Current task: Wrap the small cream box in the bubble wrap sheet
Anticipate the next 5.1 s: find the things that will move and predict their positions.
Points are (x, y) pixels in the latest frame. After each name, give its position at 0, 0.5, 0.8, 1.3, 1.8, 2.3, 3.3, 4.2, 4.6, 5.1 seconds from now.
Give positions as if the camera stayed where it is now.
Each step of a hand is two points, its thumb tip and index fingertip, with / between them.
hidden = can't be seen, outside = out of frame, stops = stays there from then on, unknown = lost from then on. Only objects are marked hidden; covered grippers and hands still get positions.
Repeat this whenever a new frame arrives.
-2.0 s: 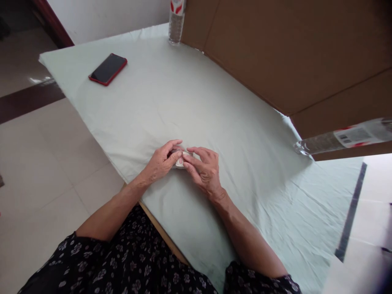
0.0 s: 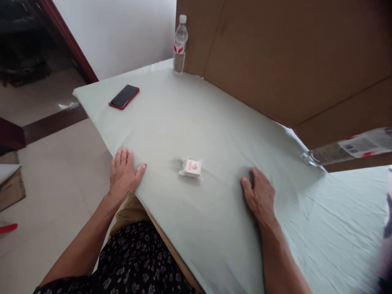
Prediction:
small cream box: (192, 167) (192, 167) (192, 167) (192, 168) (191, 170) (188, 182) (192, 169) (191, 167) (191, 167) (202, 168)
bubble wrap sheet: (191, 168) (191, 168) (191, 168) (192, 169) (192, 167) (195, 166) (199, 156) (195, 157) (194, 168) (192, 168)
left hand: (143, 165)/(132, 150) (155, 172)/(156, 155) (183, 166)/(189, 145) (189, 179)/(195, 155) (183, 175)/(196, 150) (191, 169)/(192, 155) (190, 160)/(183, 148) (177, 152)/(175, 146) (177, 166)/(177, 164) (179, 184)/(178, 172)
right hand: (243, 178)/(248, 168) (267, 189)/(272, 179) (212, 148)/(210, 146) (196, 172)/(195, 165) (200, 153)/(198, 155) (208, 129)/(208, 135) (209, 154)/(205, 156) (202, 168)/(203, 161) (192, 224)/(182, 211) (204, 175)/(200, 162)

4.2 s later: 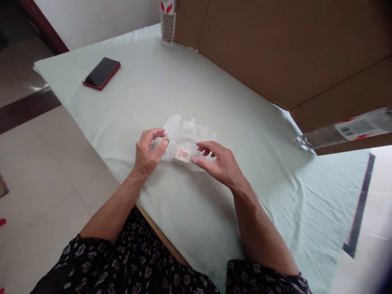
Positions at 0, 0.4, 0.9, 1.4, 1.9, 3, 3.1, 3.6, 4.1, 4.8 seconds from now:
small cream box: (183, 154) (183, 154) (195, 155) (245, 159) (245, 159) (236, 153) (217, 150) (183, 153) stops
bubble wrap sheet: (187, 144) (186, 156) (184, 156) (184, 156) (184, 156) (184, 156) (184, 156) (184, 156) (184, 156) (184, 150)
left hand: (167, 139)/(165, 132) (168, 154)/(168, 153) (171, 173)/(170, 160) (171, 158)/(171, 151) (176, 167)/(176, 141) (172, 173)/(169, 148) (173, 172)/(169, 148) (173, 173)/(170, 146) (171, 173)/(169, 147) (170, 164)/(172, 165)
right hand: (195, 155)/(196, 148) (184, 214)/(173, 201) (197, 162)/(193, 149) (227, 158)/(230, 142) (181, 176)/(187, 146) (232, 158)/(238, 144) (215, 157)/(219, 141) (185, 159)/(185, 144) (182, 159)/(183, 146) (188, 164)/(189, 140)

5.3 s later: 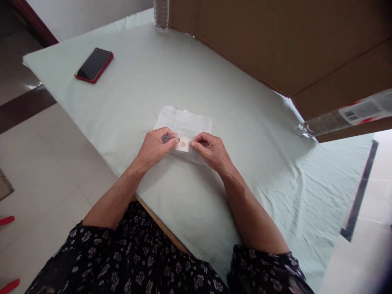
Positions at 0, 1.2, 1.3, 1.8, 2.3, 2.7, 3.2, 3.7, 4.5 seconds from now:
bubble wrap sheet: (185, 134) (181, 132) (181, 131) (180, 131) (185, 128) (188, 129) (190, 131) (193, 137) (189, 134)
left hand: (176, 139)/(175, 140) (162, 140)/(161, 133) (157, 140)/(157, 134) (159, 141)/(150, 136) (169, 139)/(166, 132) (172, 141)/(171, 137) (176, 149)/(181, 153) (182, 148)/(182, 146) (182, 150)/(184, 147)
right hand: (190, 142)/(192, 145) (179, 151)/(174, 148) (179, 151)/(173, 146) (177, 150)/(172, 147) (177, 148)/(174, 148) (177, 154)/(176, 147) (185, 154)/(184, 155) (203, 156)/(214, 143) (195, 145)/(205, 124)

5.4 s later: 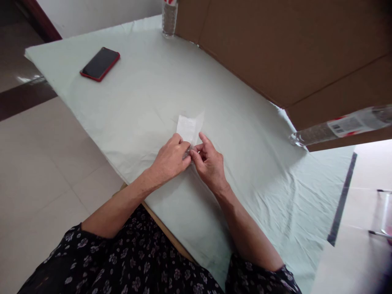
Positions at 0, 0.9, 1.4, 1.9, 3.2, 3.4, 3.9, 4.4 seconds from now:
bubble wrap sheet: (189, 136) (190, 138) (189, 138) (189, 138) (188, 160) (187, 163) (187, 155) (187, 152)
left hand: (187, 154)/(188, 152) (185, 155)/(188, 137) (186, 154)/(196, 138) (186, 154)/(194, 149) (182, 158)/(184, 152) (175, 167)/(187, 152) (184, 146)/(178, 153) (182, 144)/(181, 140)
right hand: (191, 151)/(195, 131) (203, 152)/(202, 135) (194, 141)/(190, 130) (194, 128)/(198, 124) (192, 164)/(186, 160) (188, 167)/(183, 160) (188, 148)/(186, 149) (183, 160)/(187, 138)

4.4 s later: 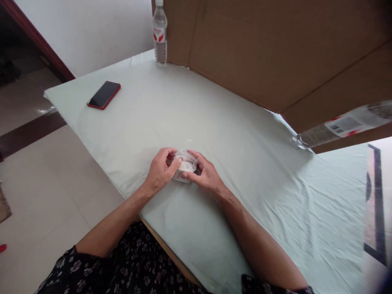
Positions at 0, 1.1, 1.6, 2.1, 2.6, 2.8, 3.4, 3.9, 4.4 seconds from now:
left hand: (179, 158)/(178, 155) (177, 154)/(177, 160) (176, 154)/(174, 159) (174, 154)/(173, 159) (179, 169)/(173, 147) stops
right hand: (181, 175)/(184, 152) (182, 172)/(186, 147) (179, 174)/(175, 157) (176, 171)/(176, 162) (179, 165)/(185, 144) (179, 165)/(184, 146) (177, 145)/(178, 139) (184, 151)/(180, 150) (177, 146)/(178, 142)

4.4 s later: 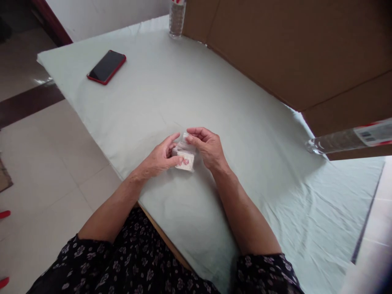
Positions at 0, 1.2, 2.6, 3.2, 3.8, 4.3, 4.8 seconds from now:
small cream box: (184, 161) (184, 160) (191, 150) (191, 150) (191, 150) (189, 151) (192, 153)
left hand: (186, 158)/(180, 133) (183, 152)/(184, 140) (176, 151)/(176, 132) (170, 150)/(172, 132) (155, 144)/(152, 130) (185, 162)/(194, 131) (193, 161)/(195, 128)
right hand: (186, 135)/(187, 132) (192, 159)/(179, 155) (197, 165)/(210, 128) (220, 146)/(215, 130) (228, 143)/(227, 135) (191, 152)/(189, 148) (197, 139)/(192, 143)

